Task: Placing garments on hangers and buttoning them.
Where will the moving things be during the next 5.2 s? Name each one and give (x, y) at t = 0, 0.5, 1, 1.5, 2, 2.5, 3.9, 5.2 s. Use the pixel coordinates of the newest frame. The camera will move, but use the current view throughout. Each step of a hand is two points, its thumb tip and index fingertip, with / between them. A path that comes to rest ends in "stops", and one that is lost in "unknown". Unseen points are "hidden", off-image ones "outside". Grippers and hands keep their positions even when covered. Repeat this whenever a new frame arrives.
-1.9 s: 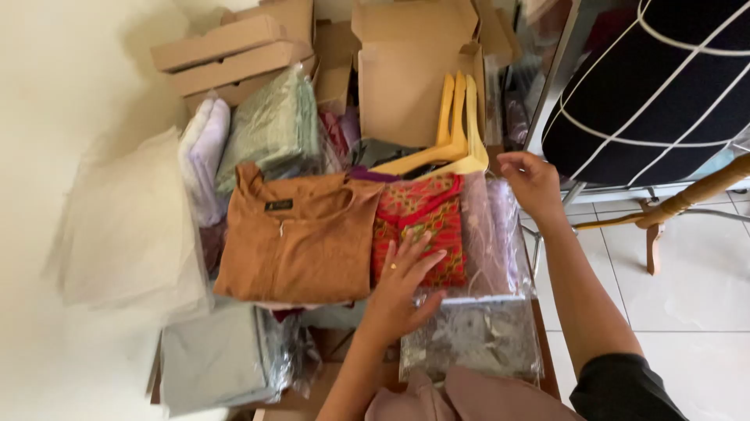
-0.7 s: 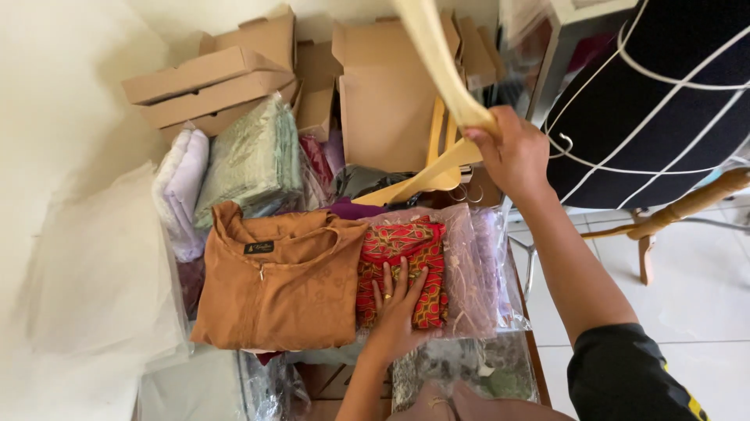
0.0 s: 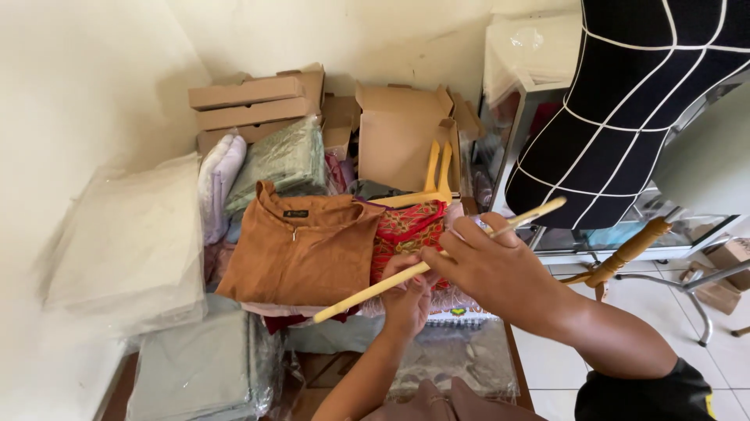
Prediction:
pale wooden hanger: (436, 262) (484, 269) (410, 228) (281, 229) (302, 187) (326, 189) (402, 233) (321, 228)
rust-brown blouse: (302, 251) (302, 251) (307, 260) (299, 268) (291, 258) (303, 244) (318, 247) (335, 289)
left hand: (418, 278)/(415, 260) (418, 271)/(422, 249) (290, 246)/(286, 243) (287, 252)/(286, 251) (287, 269)/(286, 268) (284, 283)/(276, 280) (340, 261)/(335, 247) (290, 245)/(278, 233)
right hand: (457, 271)/(429, 247) (481, 295)/(485, 291) (402, 254)/(399, 249) (297, 247)/(296, 241) (305, 217)/(307, 214) (325, 225)/(326, 217) (391, 256)/(388, 249) (410, 281)/(409, 275)

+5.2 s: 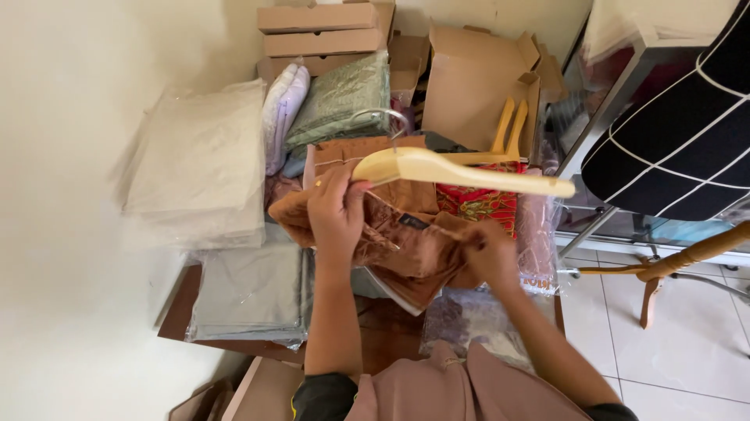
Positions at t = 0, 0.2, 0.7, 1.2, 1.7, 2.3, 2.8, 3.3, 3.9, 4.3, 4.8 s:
pale wooden hanger: (401, 164) (369, 182) (378, 182) (404, 180) (411, 175) (501, 101) (489, 155) (496, 155) stops
rust-brown blouse: (393, 234) (394, 212) (401, 214) (388, 214) (415, 221) (408, 190) (430, 218) stops
left hand: (369, 177)/(356, 163) (344, 183)/(339, 167) (348, 183)/(340, 169) (360, 189)/(353, 173) (377, 176)/(371, 163) (394, 222)/(363, 217) (417, 263)/(400, 231) (411, 252)/(391, 210) (396, 246)/(392, 212) (414, 265)/(402, 216) (405, 274)/(399, 221)
right hand: (468, 238)/(469, 232) (524, 206)/(526, 199) (547, 213)/(544, 199) (565, 193)/(557, 175) (522, 223)/(523, 198) (532, 231)/(532, 219) (523, 229)/(525, 225) (419, 261)/(420, 247) (410, 271)/(406, 259) (417, 256)/(423, 251) (477, 200)/(481, 199)

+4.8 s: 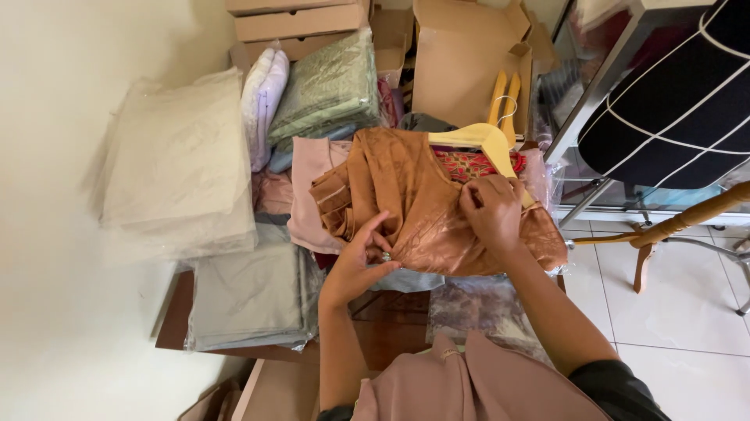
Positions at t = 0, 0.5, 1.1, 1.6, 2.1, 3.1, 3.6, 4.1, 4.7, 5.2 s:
pale wooden hanger: (490, 138) (485, 139) (509, 83) (419, 115) (284, 142) (271, 181) stops
rust-brown blouse: (422, 205) (419, 206) (412, 181) (380, 210) (248, 234) (206, 237) stops
dusty pink blouse: (312, 193) (312, 193) (312, 193) (312, 193) (312, 193) (312, 193) (312, 193) (353, 191) (342, 197) (346, 192)
left hand: (397, 270)/(388, 215) (381, 240)/(373, 208) (375, 268)/(319, 208) (299, 219)/(306, 205) (148, 276)/(155, 251) (248, 246)/(221, 226) (367, 221)/(359, 200) (370, 223)/(354, 202) (355, 223)/(355, 217) (363, 219)/(363, 213)
right hand: (467, 188)/(471, 188) (517, 225)/(540, 209) (541, 201)/(552, 179) (473, 214)/(473, 191) (352, 236)/(351, 219) (336, 251)/(330, 222) unknown

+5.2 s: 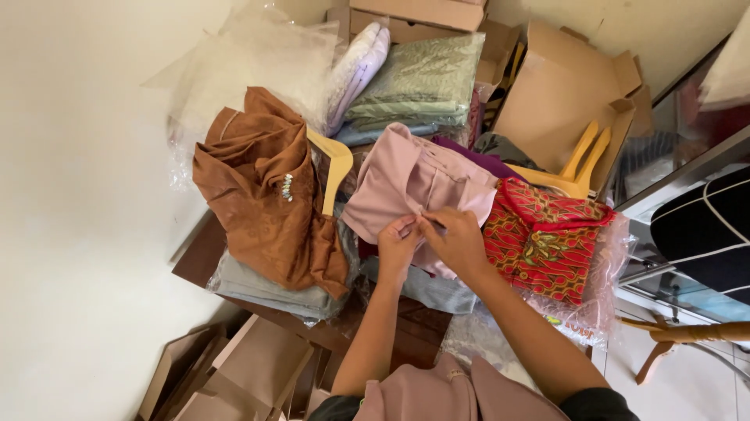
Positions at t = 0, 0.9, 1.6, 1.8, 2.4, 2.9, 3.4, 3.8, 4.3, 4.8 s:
dusty pink blouse: (420, 193) (432, 181) (436, 190) (420, 201) stops
yellow wooden hanger: (578, 188) (578, 188) (578, 188) (578, 188) (564, 197) (580, 179) (648, 138) (579, 156) (420, 190) (591, 210)
left hand: (421, 223)/(422, 216) (420, 212)/(419, 208) (422, 219)/(415, 202) (495, 237)/(495, 215) (546, 258)/(545, 227) (542, 257)/(541, 226) (526, 250)/(533, 226) (556, 223)/(534, 171) (451, 212)/(453, 199) (424, 207)/(427, 185)
right hand: (420, 223)/(423, 214) (479, 176)/(481, 179) (545, 206)/(546, 200) (621, 216)/(617, 213) (572, 215)/(577, 208) (606, 187)/(600, 188) (691, 159)/(689, 145) (676, 162)/(672, 149) (479, 241)/(488, 210) (592, 281)/(581, 280)

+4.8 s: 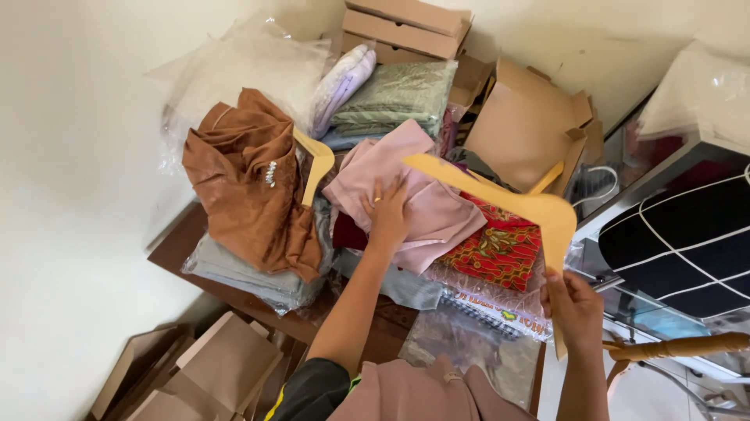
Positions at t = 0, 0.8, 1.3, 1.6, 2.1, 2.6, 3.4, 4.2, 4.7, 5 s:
dusty pink blouse: (401, 199) (413, 160) (433, 226) (425, 230) (433, 230) (429, 230) (420, 237) (415, 227) (417, 235) (443, 237)
yellow wooden hanger: (553, 214) (528, 187) (512, 213) (507, 219) (472, 178) (429, 178) (421, 176) (428, 172) (435, 190) (454, 184)
left hand: (406, 206)/(409, 187) (391, 190)/(405, 162) (406, 180)/(418, 164) (440, 212)/(439, 196) (426, 190)/(417, 177) (391, 175)/(389, 172) (379, 181)/(370, 176) (388, 203)/(376, 179) (393, 211)/(388, 187) (414, 199)/(413, 170)
right hand: (553, 274)/(544, 274) (510, 253)/(507, 252) (509, 264)/(508, 261) (517, 264)/(516, 255) (488, 274)/(512, 283) (530, 248)/(519, 239) (528, 274)/(519, 259) (521, 209)/(513, 198) (444, 249)/(444, 230) (527, 249)/(545, 221)

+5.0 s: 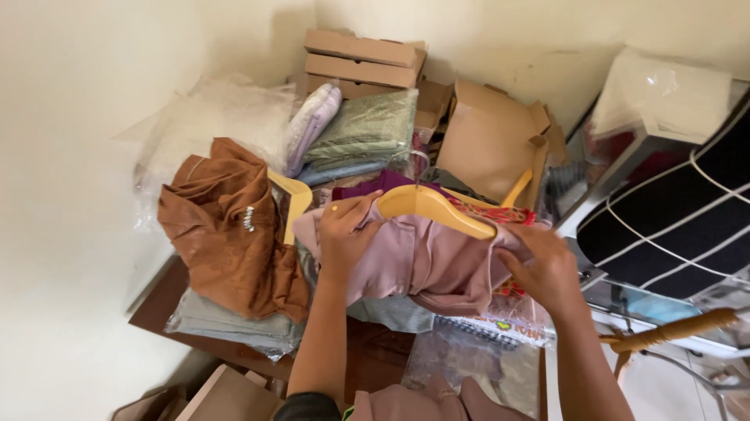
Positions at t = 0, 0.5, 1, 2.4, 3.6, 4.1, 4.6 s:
dusty pink blouse: (416, 251) (424, 245) (425, 242) (440, 231) (439, 249) stops
yellow wooden hanger: (415, 200) (477, 191) (487, 197) stops
left hand: (384, 219)/(378, 192) (428, 286)/(401, 256) (409, 279)/(403, 271) (434, 241)/(436, 222) (420, 278)/(408, 268) (429, 283)/(419, 270) (442, 287)/(422, 278)
right hand: (497, 252)/(508, 222) (512, 260)/(524, 252) (484, 270)/(487, 263) (452, 246)/(452, 232) (454, 267)/(456, 258) (446, 277)/(445, 266) (450, 271)/(454, 270)

